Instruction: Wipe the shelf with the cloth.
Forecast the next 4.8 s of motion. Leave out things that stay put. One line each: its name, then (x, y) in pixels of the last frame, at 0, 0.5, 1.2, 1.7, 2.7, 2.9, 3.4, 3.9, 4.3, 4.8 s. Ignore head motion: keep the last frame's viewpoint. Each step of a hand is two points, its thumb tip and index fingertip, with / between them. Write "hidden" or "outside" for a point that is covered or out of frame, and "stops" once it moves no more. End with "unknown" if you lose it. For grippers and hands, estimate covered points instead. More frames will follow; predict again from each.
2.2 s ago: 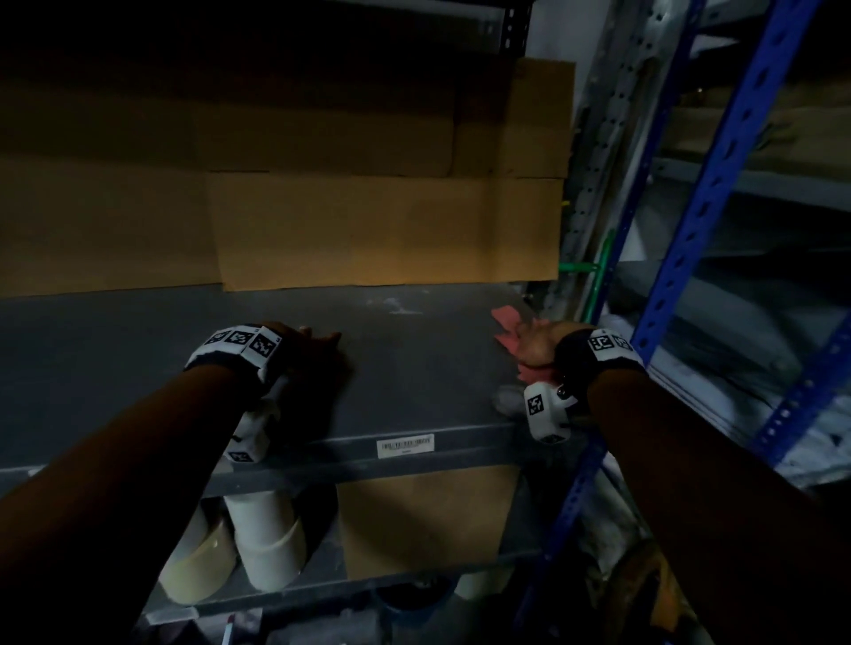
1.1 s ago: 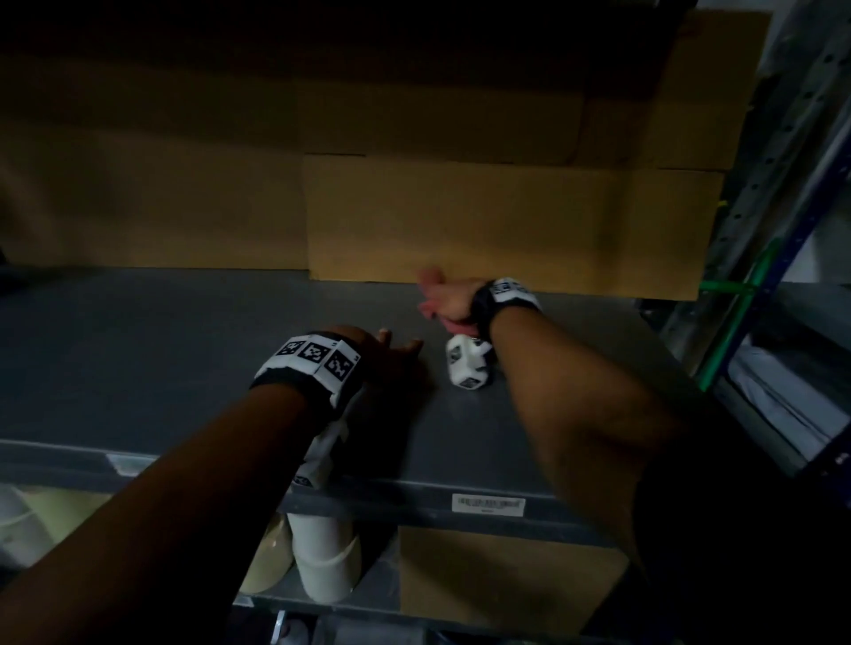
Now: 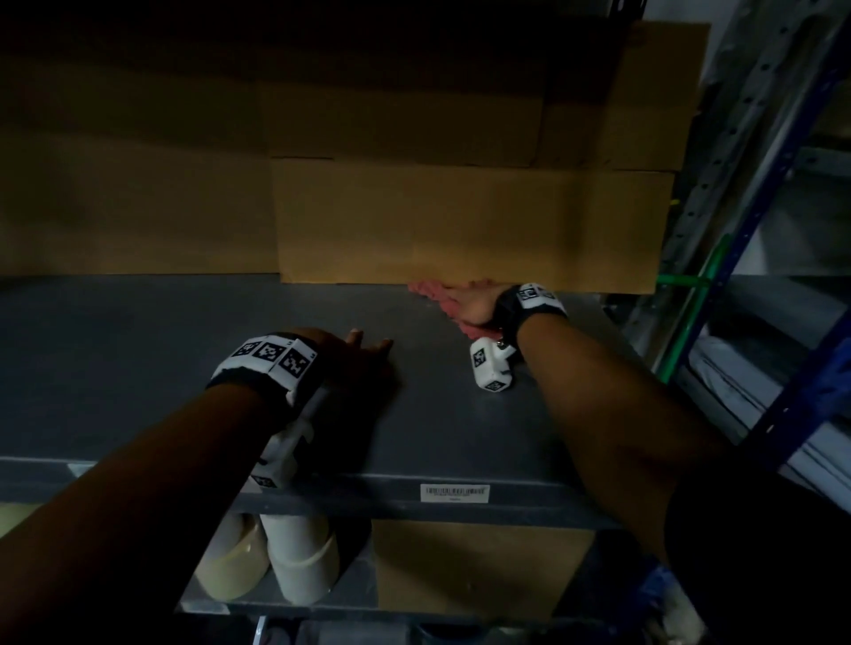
red cloth: (449, 303) (551, 306) (391, 318) (274, 301) (375, 345) (439, 351) (408, 385) (354, 436) (623, 446) (628, 453)
right hand: (445, 305)/(419, 284) (546, 294)/(527, 285) (407, 328)/(353, 305) (274, 306)/(244, 295) (392, 363)/(345, 320) (434, 369)/(429, 332) (431, 436)/(361, 366) (380, 492)/(356, 423) (638, 517)/(629, 443) (640, 510)/(629, 460)

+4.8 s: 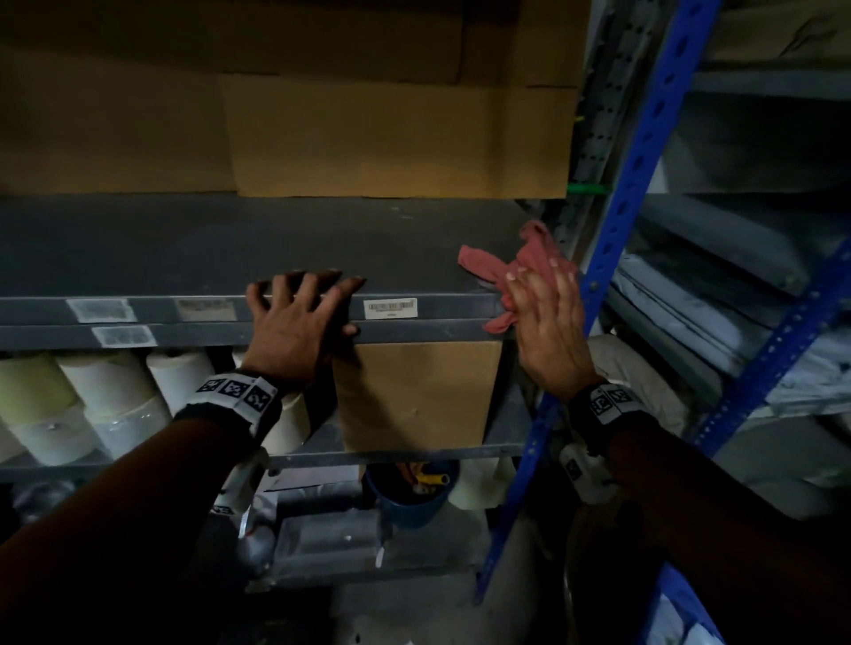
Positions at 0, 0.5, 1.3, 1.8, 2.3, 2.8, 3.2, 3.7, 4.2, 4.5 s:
red cloth: (519, 271) (514, 276) (533, 285) (526, 285) (450, 294) (398, 294) (517, 281) (397, 320) (422, 294) (422, 289)
left hand: (355, 328)/(355, 276) (357, 329)/(355, 277) (358, 330)/(350, 279) (358, 331)/(353, 279) (357, 328)/(349, 278) (354, 329)/(337, 290) (357, 329)/(350, 278) (354, 327)/(339, 283) (444, 340)/(415, 273) (465, 326)/(436, 263)
right hand: (530, 315)/(517, 273) (523, 321)/(512, 276) (535, 339)/(532, 294) (526, 332)/(527, 292) (490, 343)/(445, 304) (424, 345)/(384, 302) (493, 336)/(501, 283) (431, 330)/(395, 274) (435, 317)/(425, 224) (473, 288)/(470, 253)

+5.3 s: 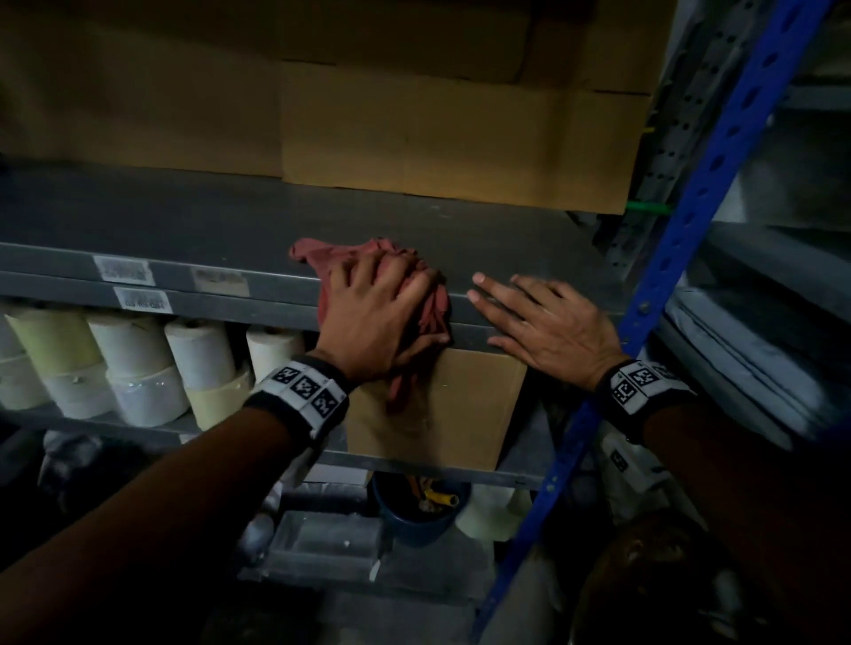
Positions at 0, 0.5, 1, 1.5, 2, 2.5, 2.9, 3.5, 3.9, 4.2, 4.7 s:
red cloth: (379, 282) (389, 284) (372, 285) (395, 300) (365, 292) (258, 291) (257, 299) (275, 300) (244, 294) (164, 284) (105, 272)
left hand: (440, 334)/(421, 275) (445, 331)/(429, 275) (438, 330)/(414, 277) (438, 325)/(433, 277) (428, 319)/(402, 274) (308, 265)/(231, 256) (283, 262)/(221, 282) (310, 263)/(242, 265) (269, 262)/(200, 260) (184, 244)/(111, 238) (115, 233)/(41, 233)
right hand: (493, 335)/(480, 285) (492, 336)/(471, 296) (491, 335)/(473, 291) (491, 334)/(476, 288) (490, 334)/(475, 289) (388, 336)/(341, 278) (388, 335)/(343, 276) stops

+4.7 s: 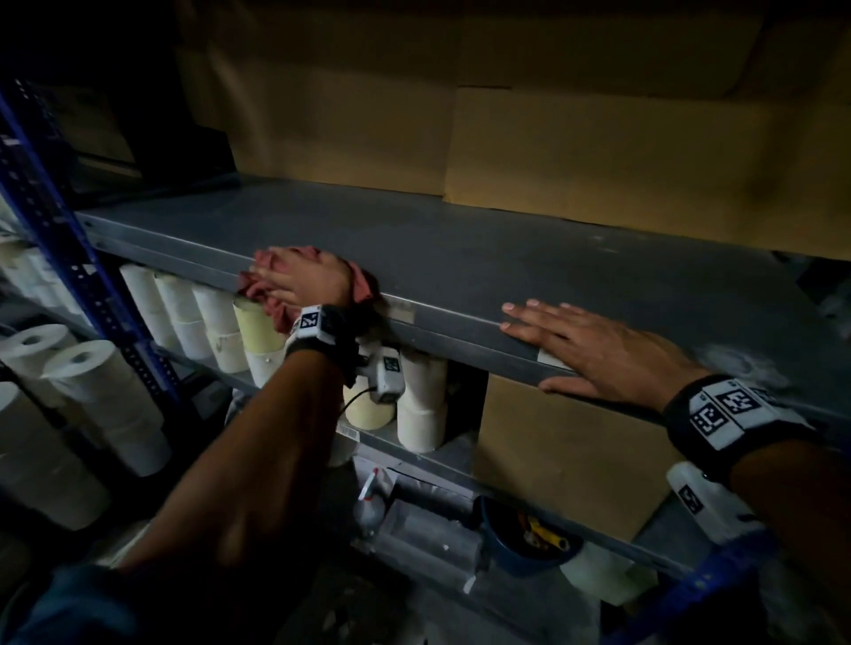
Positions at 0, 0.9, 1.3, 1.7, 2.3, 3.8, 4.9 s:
red cloth: (306, 286) (291, 275) (288, 292) (198, 253) (202, 258) (172, 248) (163, 251)
left hand: (318, 256)/(269, 252) (311, 246)/(257, 247) (316, 252)/(263, 244) (223, 231)/(175, 226) (212, 232)/(171, 224) (188, 227)/(148, 217) (175, 231)/(138, 225)
right hand: (540, 384)/(510, 317) (521, 383)/(492, 314) (362, 327)/(345, 262) (354, 323)/(343, 260) (353, 325)/(344, 259) (238, 287)/(219, 230) (238, 286)/(223, 231)

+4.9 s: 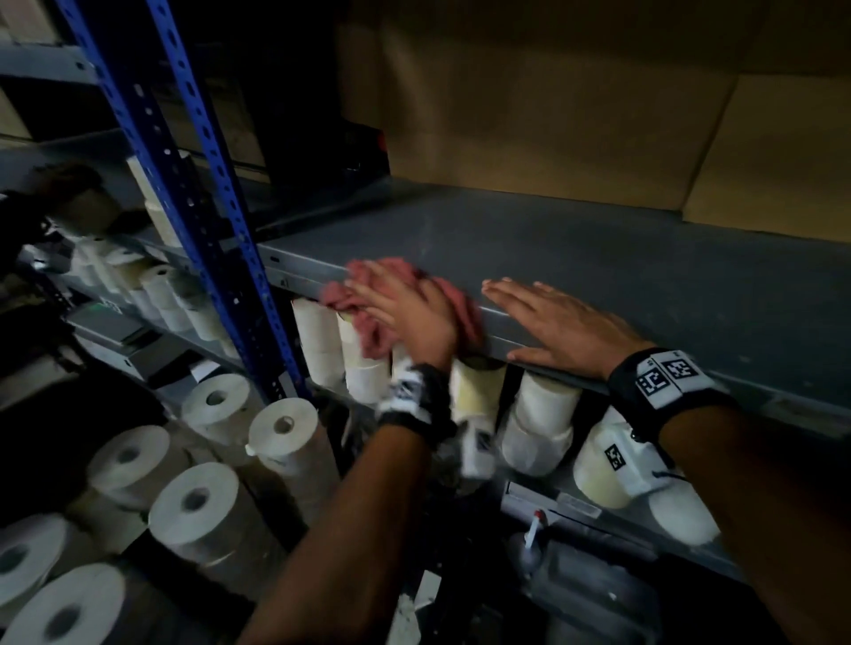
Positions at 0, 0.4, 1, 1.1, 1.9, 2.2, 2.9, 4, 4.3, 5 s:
red cloth: (399, 303) (323, 275) (301, 271) (301, 273) (273, 266) (258, 263) (260, 254) (242, 231) (218, 143) (205, 129)
left hand: (418, 280)/(365, 270) (337, 242)/(291, 236) (312, 241)/(266, 234) (313, 244)/(265, 235) (283, 260)/(229, 231) (276, 265)/(227, 236) (278, 256)/(220, 224) (266, 244)/(222, 198) (237, 157)/(186, 105) (233, 169)/(187, 94)
right hand: (507, 352)/(489, 282) (507, 355)/(489, 282) (406, 321)/(399, 253) (404, 321)/(398, 252) (384, 319)/(390, 259) (343, 298)/(343, 237) stops

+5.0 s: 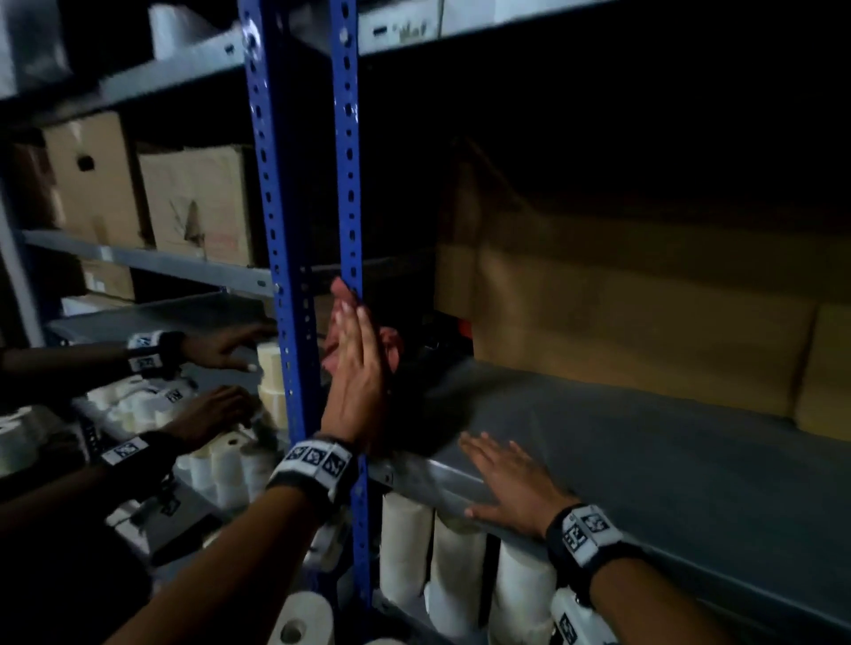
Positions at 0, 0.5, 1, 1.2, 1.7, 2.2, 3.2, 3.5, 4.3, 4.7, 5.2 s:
red cloth: (359, 340) (360, 296) (356, 252) (357, 254) (355, 254) (353, 212) (400, 68) (438, 58) (555, 29) (514, 45) (537, 40)
left hand: (372, 372)/(355, 315) (374, 336)/(359, 266) (380, 291)/(354, 224) (375, 301)/(353, 229) (377, 292)/(354, 231) (379, 245)/(348, 176) (429, 103)/outside (497, 82)/outside (590, 69)/outside (561, 82)/outside (575, 97)/outside
right hand: (465, 507)/(462, 434) (464, 510)/(460, 437) (465, 467)/(469, 427) (459, 320)/(452, 287) (529, 159)/(522, 19) (527, 157)/(523, 16) (533, 158)/(524, 16) (544, 150)/(521, 16) outside outside outside

